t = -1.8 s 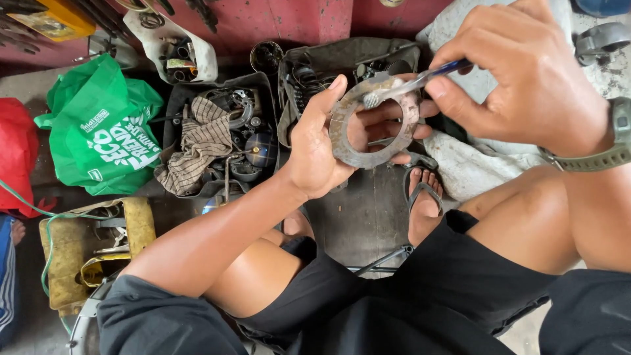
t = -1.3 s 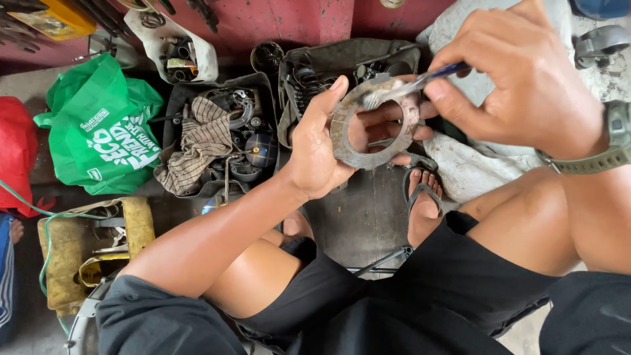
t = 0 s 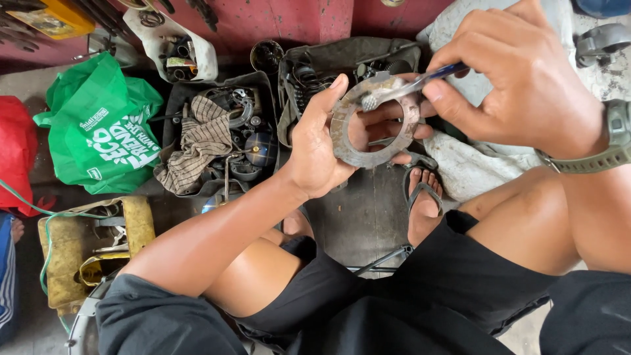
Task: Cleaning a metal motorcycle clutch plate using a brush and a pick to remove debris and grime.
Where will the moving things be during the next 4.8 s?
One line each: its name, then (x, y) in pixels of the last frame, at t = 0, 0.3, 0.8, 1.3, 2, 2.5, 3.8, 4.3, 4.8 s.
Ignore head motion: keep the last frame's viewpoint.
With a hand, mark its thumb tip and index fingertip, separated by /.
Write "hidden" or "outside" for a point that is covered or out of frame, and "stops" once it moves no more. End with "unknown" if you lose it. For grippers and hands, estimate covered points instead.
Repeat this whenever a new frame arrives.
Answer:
blue-handled toothbrush: (416, 84) (416, 86) (429, 70) (414, 87) (413, 88) (429, 68) (410, 89) (425, 71) (413, 88)
right hand: (428, 80)/(436, 72) (427, 82)/(437, 75) (441, 64)/(453, 60) (427, 85)/(439, 75) (424, 87)/(434, 75) (442, 64)/(451, 57) (420, 92)/(432, 75) (437, 66)/(448, 60) (422, 89)/(441, 64)

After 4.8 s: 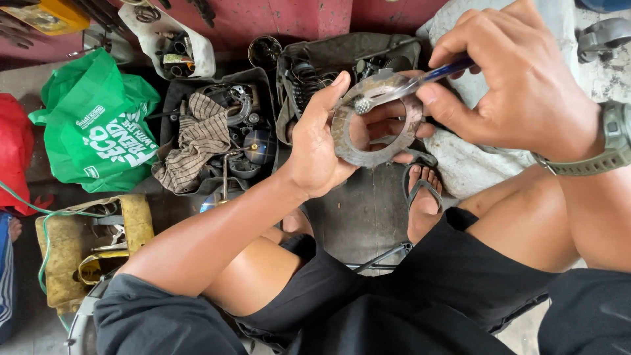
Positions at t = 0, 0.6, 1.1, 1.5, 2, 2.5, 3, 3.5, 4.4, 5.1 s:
blue-handled toothbrush: (413, 84) (419, 76) (414, 81) (422, 71) (419, 75) (410, 88) (422, 71) (400, 101) (407, 92) (405, 97)
right hand: (423, 85)/(442, 59) (428, 80)/(449, 51) (424, 83)/(442, 56) (430, 72)/(449, 50) (429, 77)/(447, 54) (417, 93)/(442, 60) (429, 72)/(457, 51) (407, 103)/(430, 78) (414, 91)/(447, 67) (412, 99)/(445, 70)

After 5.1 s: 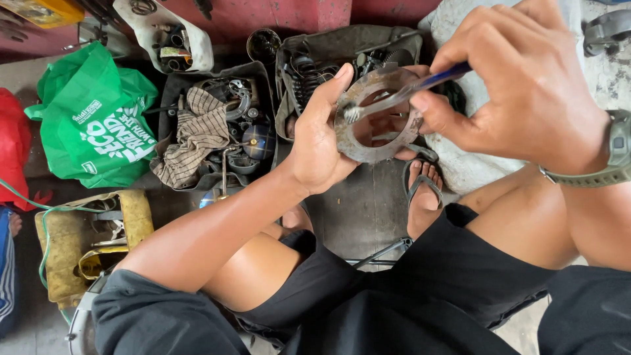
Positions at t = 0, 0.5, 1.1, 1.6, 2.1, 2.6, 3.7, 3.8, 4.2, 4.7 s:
blue-handled toothbrush: (407, 92) (398, 106) (403, 98) (403, 97) (404, 93) (399, 103) (407, 93) (396, 111) (394, 118) (409, 93)
right hand: (414, 94)/(448, 64) (405, 101)/(432, 76) (413, 98)/(437, 68) (412, 96)/(436, 67) (412, 95)/(438, 63) (407, 103)/(433, 74) (415, 93)/(442, 62) (403, 109)/(433, 80) (401, 115)/(429, 83) (415, 92)/(444, 63)

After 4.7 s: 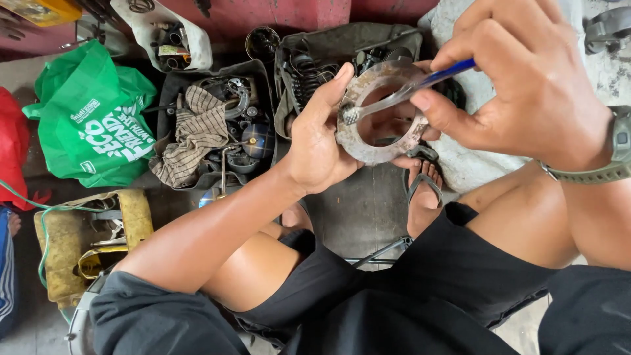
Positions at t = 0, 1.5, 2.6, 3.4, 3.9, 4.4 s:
metal clutch plate ring: (383, 112) (373, 95) (367, 92) (356, 83) (350, 80) (350, 81)
blue-handled toothbrush: (408, 91) (402, 113) (414, 92) (405, 106) (419, 86) (406, 99)
left hand: (349, 67)/(425, 69) (331, 55)/(416, 47) (320, 49)/(410, 47) (304, 41)/(401, 34) (294, 43)/(391, 29) (296, 40)/(394, 29)
right hand: (415, 90)/(444, 59) (406, 114)/(434, 80) (419, 93)/(452, 65) (406, 107)/(440, 79) (426, 86)/(459, 58) (412, 103)/(442, 70)

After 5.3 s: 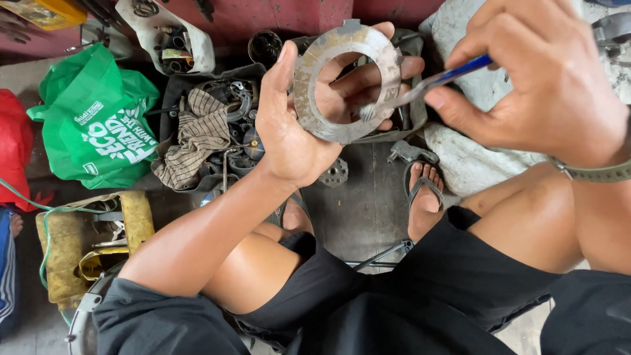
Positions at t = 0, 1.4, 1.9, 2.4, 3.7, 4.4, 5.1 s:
metal clutch plate ring: (347, 84) (343, 80) (339, 79) (337, 77) stops
blue-handled toothbrush: (424, 87) (416, 98) (436, 76) (428, 86) (428, 91) (430, 87) (446, 69)
left hand: (292, 43)/(391, 29) (285, 41)/(381, 27) (277, 43)/(378, 23) (273, 44)/(375, 22) (269, 48)/(373, 21) stops
right hand: (430, 87)/(460, 60) (422, 101)/(451, 69) (439, 76)/(471, 52) (430, 86)/(462, 61) (429, 91)/(458, 67) (430, 86)/(465, 64) (449, 70)/(479, 48)

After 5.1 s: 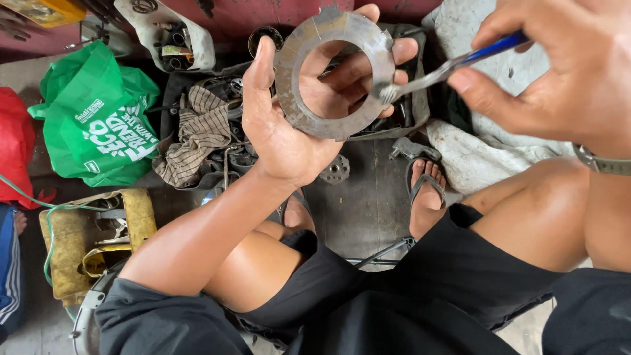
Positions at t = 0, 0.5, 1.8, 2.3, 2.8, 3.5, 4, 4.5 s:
metal clutch plate ring: (334, 75) (333, 75) (332, 74) (334, 73) (334, 74) (339, 76) (346, 80) (359, 94)
blue-handled toothbrush: (450, 67) (455, 60) (459, 60) (457, 59) (460, 58) (466, 49) (474, 41) (476, 39)
left hand: (265, 47)/(373, 15) (264, 44)/(372, 15) (261, 47)/(372, 14) (264, 45)/(372, 15) (263, 46)/(374, 16) (270, 47)/(383, 23) (282, 47)/(390, 25) (303, 56)/(408, 45)
right hand: (453, 68)/(484, 45) (458, 62)/(491, 38) (463, 61)/(493, 39) (460, 65)/(492, 36) (463, 62)/(492, 39) (472, 55)/(500, 28) (479, 50)/(505, 22) (483, 47)/(509, 16)

